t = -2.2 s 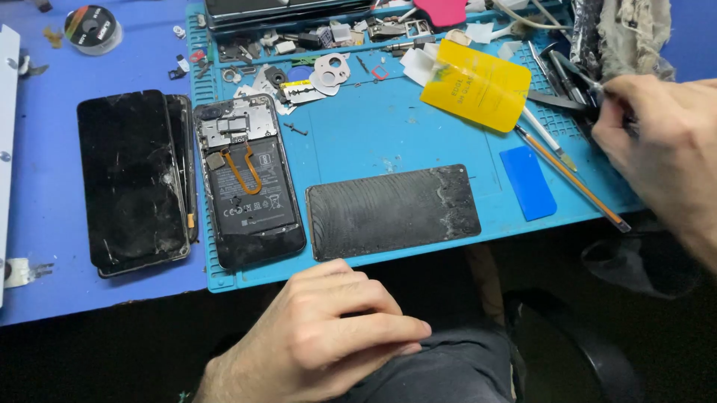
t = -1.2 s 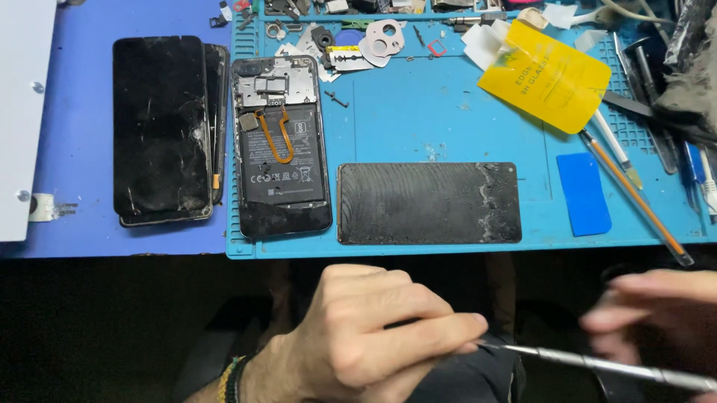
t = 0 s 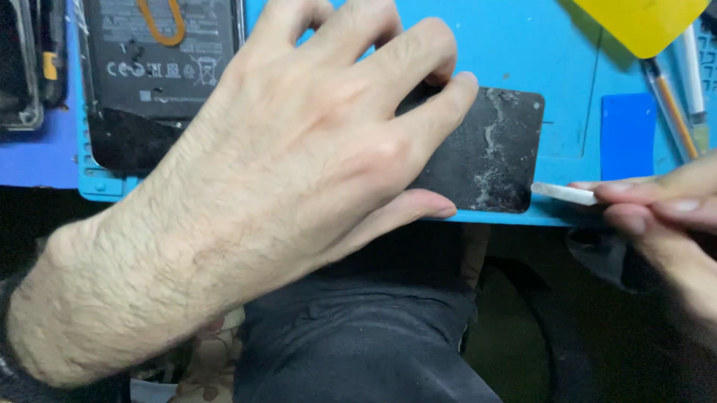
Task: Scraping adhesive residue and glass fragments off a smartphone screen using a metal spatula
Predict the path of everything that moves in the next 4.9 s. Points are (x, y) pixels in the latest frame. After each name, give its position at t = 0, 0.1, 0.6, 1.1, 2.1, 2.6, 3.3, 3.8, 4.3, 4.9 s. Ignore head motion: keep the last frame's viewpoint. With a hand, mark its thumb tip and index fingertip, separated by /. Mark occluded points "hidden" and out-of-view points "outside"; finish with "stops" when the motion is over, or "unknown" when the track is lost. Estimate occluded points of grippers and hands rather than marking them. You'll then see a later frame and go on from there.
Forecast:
metal spatula with flat blade: (594, 198) (590, 182) (587, 174) (589, 176) (578, 180) (577, 176) (591, 177) (594, 180) (592, 185) (583, 177)
left hand: (440, 213)/(446, 76) (432, 216)/(431, 89) (380, 169)/(368, 59) (298, 130)/(283, 70) (315, 137)/(301, 81) (317, 141)/(304, 86) (318, 145)/(305, 92) stops
right hand: (622, 205)/(608, 201) (608, 186)/(605, 189) (639, 186)/(646, 168) (627, 179)/(604, 176) (622, 181)/(641, 168) (626, 182)/(643, 169) (622, 177)/(613, 176) (624, 182)/(607, 179) (623, 184)/(632, 182) (623, 182)/(633, 177)

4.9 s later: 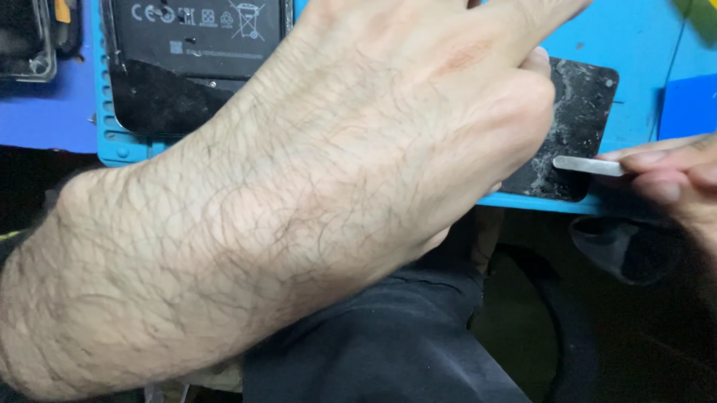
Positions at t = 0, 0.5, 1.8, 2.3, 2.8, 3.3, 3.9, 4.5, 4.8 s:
metal spatula with flat blade: (617, 169) (616, 170) (604, 175) (600, 178) (605, 180) (607, 177) (599, 178) (614, 180) (605, 181)
left hand: (330, 121)/(318, 63) (330, 119)/(319, 63) (331, 112)/(320, 57) (335, 106)/(323, 49) stops
right hand: (661, 176)/(675, 171) (656, 173)/(674, 170) (652, 184)/(688, 172) (633, 180)/(619, 182) (636, 179)/(622, 184) (642, 180)/(636, 185) (637, 182)/(640, 185) (646, 176)/(645, 188) (636, 182)/(634, 188)

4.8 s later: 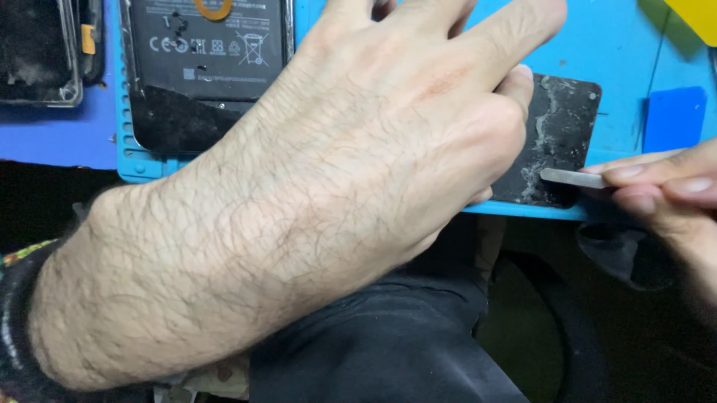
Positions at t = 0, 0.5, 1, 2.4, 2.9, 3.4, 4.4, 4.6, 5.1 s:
right hand: (631, 181)/(630, 187) (640, 184)/(673, 180) (630, 175)/(622, 175) (628, 181)/(625, 181) (629, 176)/(621, 176) (635, 177)/(631, 178) (642, 174)/(656, 176) (627, 179)/(632, 185) (624, 174)/(616, 178)

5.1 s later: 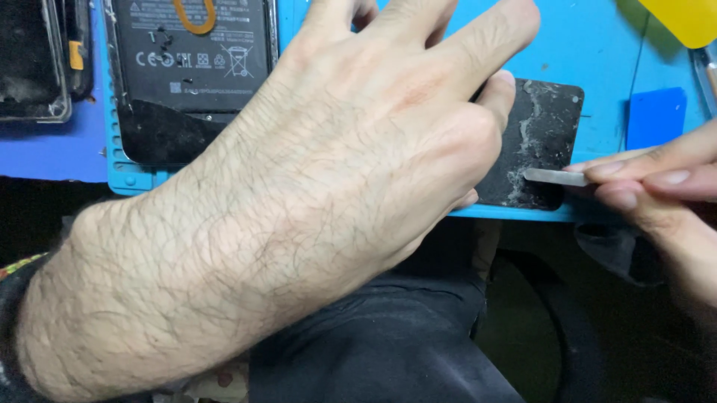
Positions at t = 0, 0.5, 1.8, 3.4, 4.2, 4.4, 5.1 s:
right hand: (617, 176)/(609, 181) (620, 177)/(624, 180) (604, 176)/(610, 187) (613, 177)/(635, 178) (612, 173)/(608, 185) (614, 175)/(619, 181) (611, 173)/(614, 179)

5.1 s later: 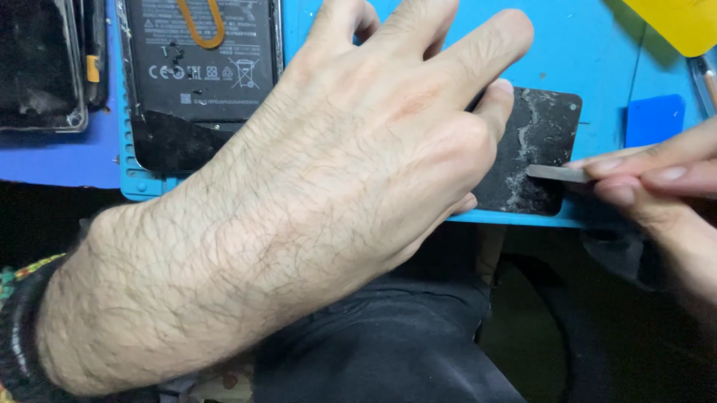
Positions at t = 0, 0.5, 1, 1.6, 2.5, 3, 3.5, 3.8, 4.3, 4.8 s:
left hand: (471, 182)/(461, 99) (472, 180)/(463, 96) (464, 186)/(455, 102) (465, 191)/(454, 97) (459, 205)/(469, 88) stops
right hand: (612, 175)/(615, 181) (616, 177)/(633, 174) (612, 173)/(607, 179) (608, 178)/(650, 184) (610, 176)/(644, 193) (612, 175)/(653, 190) (613, 175)/(641, 187) (612, 178)/(658, 187) (612, 171)/(646, 184) (612, 176)/(656, 183)

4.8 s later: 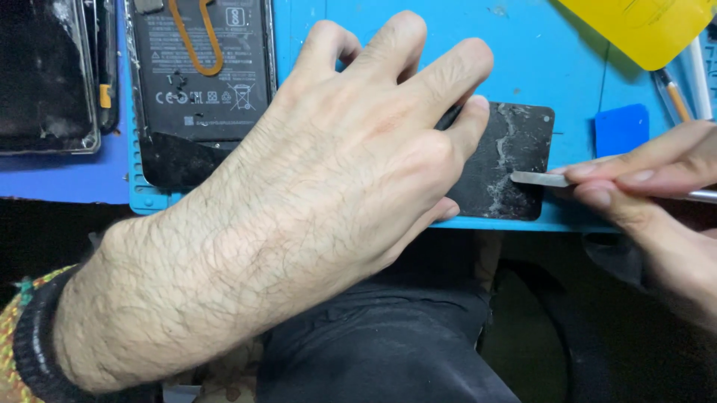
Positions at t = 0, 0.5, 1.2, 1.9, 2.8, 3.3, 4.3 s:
right hand: (593, 179)/(634, 185) (591, 180)/(632, 190) (584, 176)/(612, 192) (585, 180)/(629, 192) (579, 179)/(612, 192) (577, 178)/(608, 190) (579, 185)/(623, 187)

